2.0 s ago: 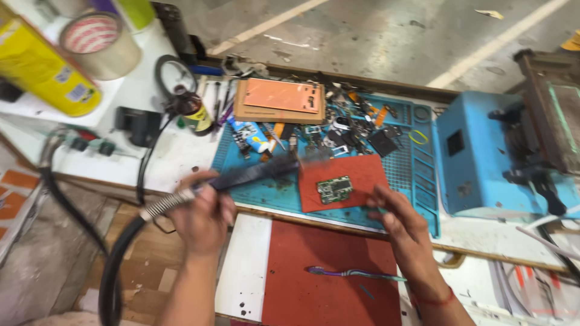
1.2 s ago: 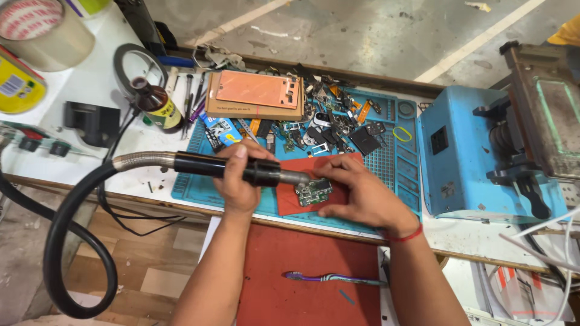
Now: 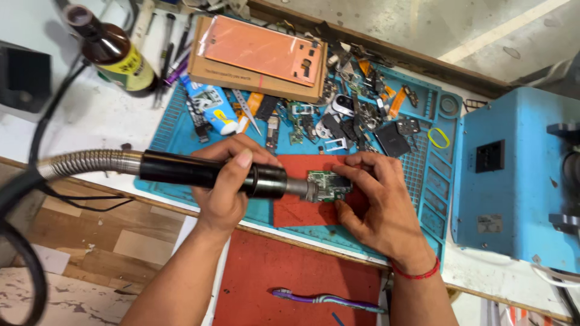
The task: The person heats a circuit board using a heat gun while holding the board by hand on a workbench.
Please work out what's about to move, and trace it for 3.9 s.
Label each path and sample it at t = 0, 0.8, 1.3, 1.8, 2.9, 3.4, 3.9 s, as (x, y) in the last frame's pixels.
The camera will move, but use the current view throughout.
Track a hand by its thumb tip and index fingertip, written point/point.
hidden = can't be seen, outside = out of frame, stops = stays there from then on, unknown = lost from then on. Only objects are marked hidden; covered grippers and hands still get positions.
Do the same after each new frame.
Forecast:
small green circuit board: (328, 186) (320, 188) (315, 178) (311, 182) (308, 189) (309, 188) (310, 178)
left hand: (243, 153)/(259, 165) (244, 152)/(258, 161) (242, 157)/(257, 166) (240, 161)/(255, 169) (247, 158)/(260, 167) (252, 162)/(263, 170) (250, 165)/(259, 174)
right hand: (343, 206)/(336, 166) (339, 204)/(333, 167) (337, 201)/(332, 163) (339, 204)/(334, 166) (330, 206)/(330, 167) (335, 200)/(328, 168) (335, 198)/(328, 167)

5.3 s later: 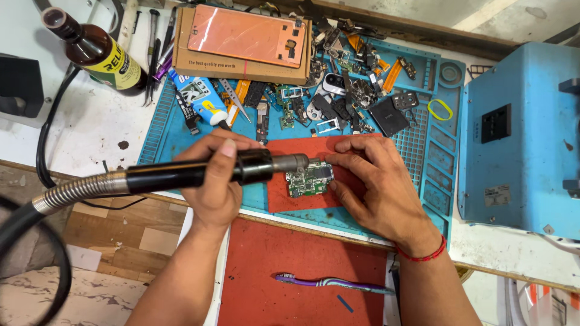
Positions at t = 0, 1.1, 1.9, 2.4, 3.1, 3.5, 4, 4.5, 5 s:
black heat gun with hose: (212, 171) (216, 178) (214, 179) (222, 177) (204, 171) (209, 170) (202, 172) (204, 171) (204, 177)
small green circuit board: (310, 179) (313, 174) (314, 173) (315, 176) (312, 162) (316, 166) (318, 170) (327, 173) (324, 168)
left hand: (232, 153)/(249, 161) (242, 157)/(253, 161) (237, 156)/(247, 163) (248, 157)/(255, 162) (222, 146)/(238, 155) (225, 142)/(244, 149) (221, 144)/(241, 153) (236, 154)/(248, 163) (238, 158)/(248, 166)
right hand: (334, 187)/(328, 156) (339, 183)/(330, 153) (340, 184)/(332, 154) (341, 185)/(333, 155) (330, 194)/(346, 176) (348, 185)/(336, 152) (325, 199)/(312, 144) (333, 194)/(326, 152) (336, 187)/(328, 147)

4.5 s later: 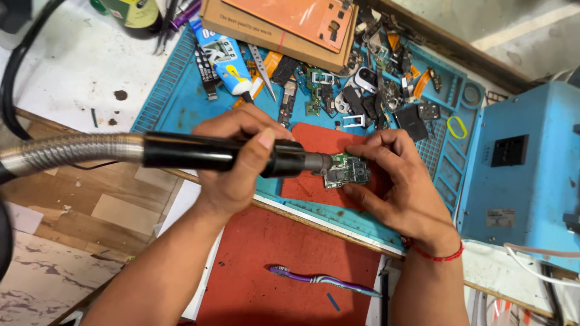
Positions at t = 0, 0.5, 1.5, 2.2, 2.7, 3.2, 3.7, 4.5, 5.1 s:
black heat gun with hose: (234, 154) (234, 161) (237, 168) (236, 162) (242, 165) (234, 160) (224, 146) (222, 155) (232, 166)
left hand: (275, 141)/(279, 151) (278, 146)/(279, 155) (267, 148)/(271, 159) (267, 143)/(270, 155) (267, 143)/(269, 153) (265, 135)/(272, 145) (255, 121)/(267, 127) (261, 136)/(270, 143) (269, 150)/(274, 150)

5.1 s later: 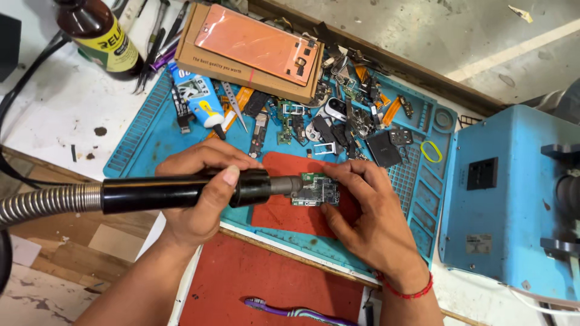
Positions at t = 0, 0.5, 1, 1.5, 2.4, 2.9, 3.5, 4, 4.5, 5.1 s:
black heat gun with hose: (198, 190) (192, 179) (191, 178) (194, 180) (185, 173) (183, 179) (194, 177) (195, 178) (210, 178) (204, 183)
left hand: (233, 175)/(242, 175) (223, 160)/(234, 169) (224, 158)/(235, 167) (225, 157)/(236, 166) (216, 153)/(229, 164) (217, 158)/(231, 167) (236, 161)/(241, 168) (233, 161)/(239, 169) (247, 162)/(251, 163) (243, 167)/(246, 173)

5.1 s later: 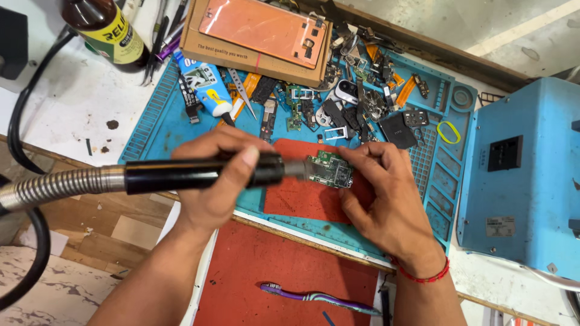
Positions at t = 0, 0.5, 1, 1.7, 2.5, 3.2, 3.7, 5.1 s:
black heat gun with hose: (216, 173) (206, 168) (203, 162) (205, 165) (211, 169) (209, 166) (221, 181) (233, 170)
left hand: (253, 157)/(257, 162) (248, 150)/(255, 155) (238, 145)/(247, 155) (241, 146)/(247, 158) (240, 145)/(247, 154) (240, 142)/(249, 149) (256, 165)/(260, 165) (254, 159)/(257, 156)
right hand: (344, 195)/(343, 151) (344, 199)/(339, 160) (344, 201)/(336, 160) (344, 201)/(336, 160) (345, 202)/(336, 162) (343, 201)/(334, 160) (339, 194)/(342, 154) (342, 193)/(343, 163)

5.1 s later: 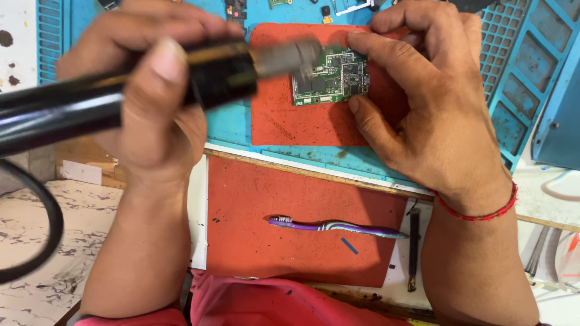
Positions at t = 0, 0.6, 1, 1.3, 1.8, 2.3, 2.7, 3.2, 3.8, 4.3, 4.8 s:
black heat gun with hose: (145, 89) (145, 91) (141, 80) (115, 77) (107, 83) (108, 82) (116, 103) (108, 91) (103, 93) (109, 100) (120, 113)
small green circuit board: (330, 77) (335, 74) (328, 74) (326, 77) (321, 76) (325, 73) (337, 65) (338, 69) stops
left hand: (173, 62)/(194, 55) (144, 59)/(181, 56) (142, 50)/(176, 46) (145, 53)/(179, 49) (163, 40)/(191, 53) (159, 38)/(183, 49) (169, 54)/(188, 63) (150, 43)/(176, 50) (151, 35)/(177, 49) (157, 41)/(179, 50) (173, 59)/(191, 61)
right hand: (358, 102)/(358, 49) (360, 103)/(357, 44) (360, 100)/(362, 42) (363, 103)/(356, 37) (355, 100)/(354, 35) (351, 101)/(353, 41) (355, 102)/(359, 33) (352, 102)/(359, 38) (357, 98)/(356, 37) stops

